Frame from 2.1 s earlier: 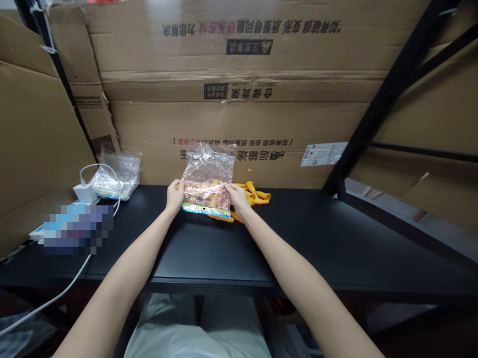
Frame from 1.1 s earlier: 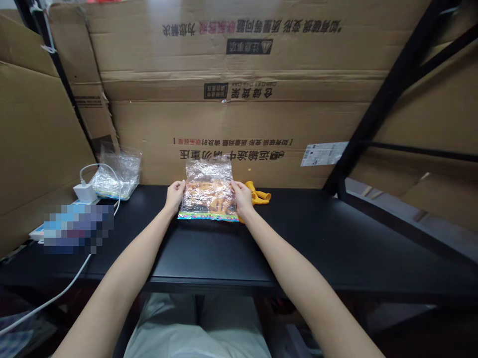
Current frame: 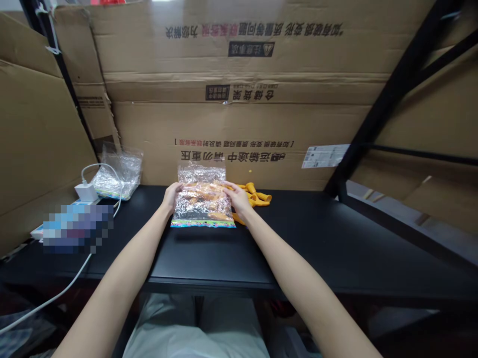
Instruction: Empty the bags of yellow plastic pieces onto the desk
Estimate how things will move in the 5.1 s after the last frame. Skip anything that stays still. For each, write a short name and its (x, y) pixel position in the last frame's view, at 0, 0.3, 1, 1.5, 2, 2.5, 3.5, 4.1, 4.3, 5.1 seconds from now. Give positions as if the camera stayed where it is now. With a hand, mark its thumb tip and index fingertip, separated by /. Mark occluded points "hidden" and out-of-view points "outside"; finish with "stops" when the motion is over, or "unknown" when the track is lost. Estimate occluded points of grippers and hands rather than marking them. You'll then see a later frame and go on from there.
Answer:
clear plastic bag with colorful strip: (202, 197) (206, 204) (203, 204) (199, 209) (195, 203) (218, 173) (141, 164) (124, 168) (123, 168) (119, 170)
left hand: (185, 182)/(180, 187) (190, 183)/(186, 190) (183, 178)/(182, 190) (178, 179)/(178, 187) (167, 181)/(169, 181) (213, 203)/(216, 186) (144, 190)/(153, 178) (129, 188)/(124, 182) unknown
right hand: (222, 190)/(221, 184) (222, 187)/(224, 193) (220, 188)/(224, 196) (215, 196)/(217, 197) (213, 200)/(212, 182) (231, 181)/(232, 170) (205, 210)/(202, 191) stops

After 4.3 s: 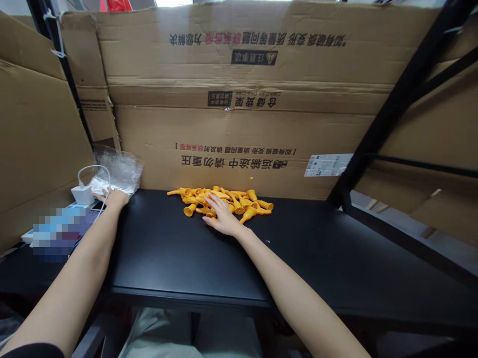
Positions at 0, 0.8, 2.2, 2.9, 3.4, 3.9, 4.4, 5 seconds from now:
yellow flared plastic piece: (178, 192) (178, 192) (191, 181) (185, 191) (186, 194) (187, 196) hidden hidden
right hand: (205, 218)/(203, 197) (205, 218)/(202, 197) (209, 207)/(207, 192) (212, 200)/(211, 194) (213, 200)/(211, 194) (214, 201)/(211, 194) (212, 204)/(209, 198) (214, 203)/(210, 204)

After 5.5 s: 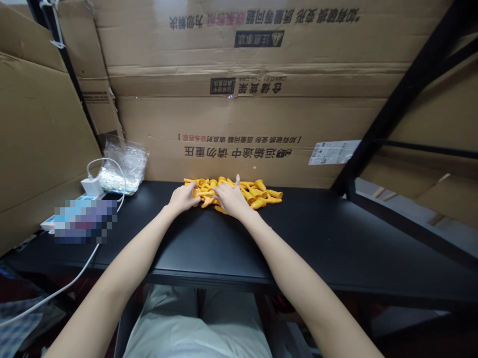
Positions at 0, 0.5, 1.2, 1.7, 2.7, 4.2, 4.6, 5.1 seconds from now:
small yellow T-handled tool: (207, 193) (205, 193) (208, 190) (197, 192) (158, 185) (151, 180) stops
yellow plastic cone piece: hidden hidden hidden hidden hidden (281, 181) (272, 182) (269, 182)
left hand: (199, 198)/(197, 188) (197, 199)/(196, 192) (199, 195)/(200, 186) (193, 196)/(193, 191) (160, 195)/(162, 189) (162, 190)/(167, 186) (171, 192)/(177, 190) (179, 194)/(187, 192)
right hand: (215, 196)/(211, 192) (214, 195)/(212, 194) (216, 196)/(210, 191) (229, 188)/(221, 186) (223, 191)/(218, 187) (278, 181)/(282, 180) (269, 183)/(274, 183) (272, 184)/(272, 186)

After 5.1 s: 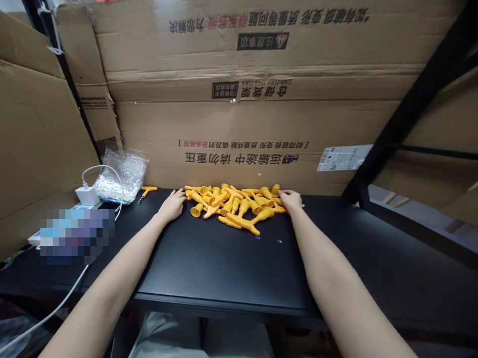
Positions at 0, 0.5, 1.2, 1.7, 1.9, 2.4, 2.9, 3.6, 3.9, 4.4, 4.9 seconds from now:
left hand: (179, 203)/(187, 201) (187, 203)/(196, 196) (189, 197)/(192, 190) (206, 192)/(201, 196) (208, 194)/(203, 195) (197, 201)/(200, 189) (201, 203)/(203, 192) (202, 204)/(203, 194) (200, 200)/(200, 183) stops
right hand: (278, 192)/(278, 194) (273, 200)/(273, 198) (263, 194)/(261, 191) (213, 208)/(209, 197) (217, 206)/(212, 197) (224, 204)/(216, 196) (224, 202)/(218, 197) (224, 202)/(222, 200) (222, 205)/(218, 196) (225, 203)/(220, 197) (221, 204)/(217, 194)

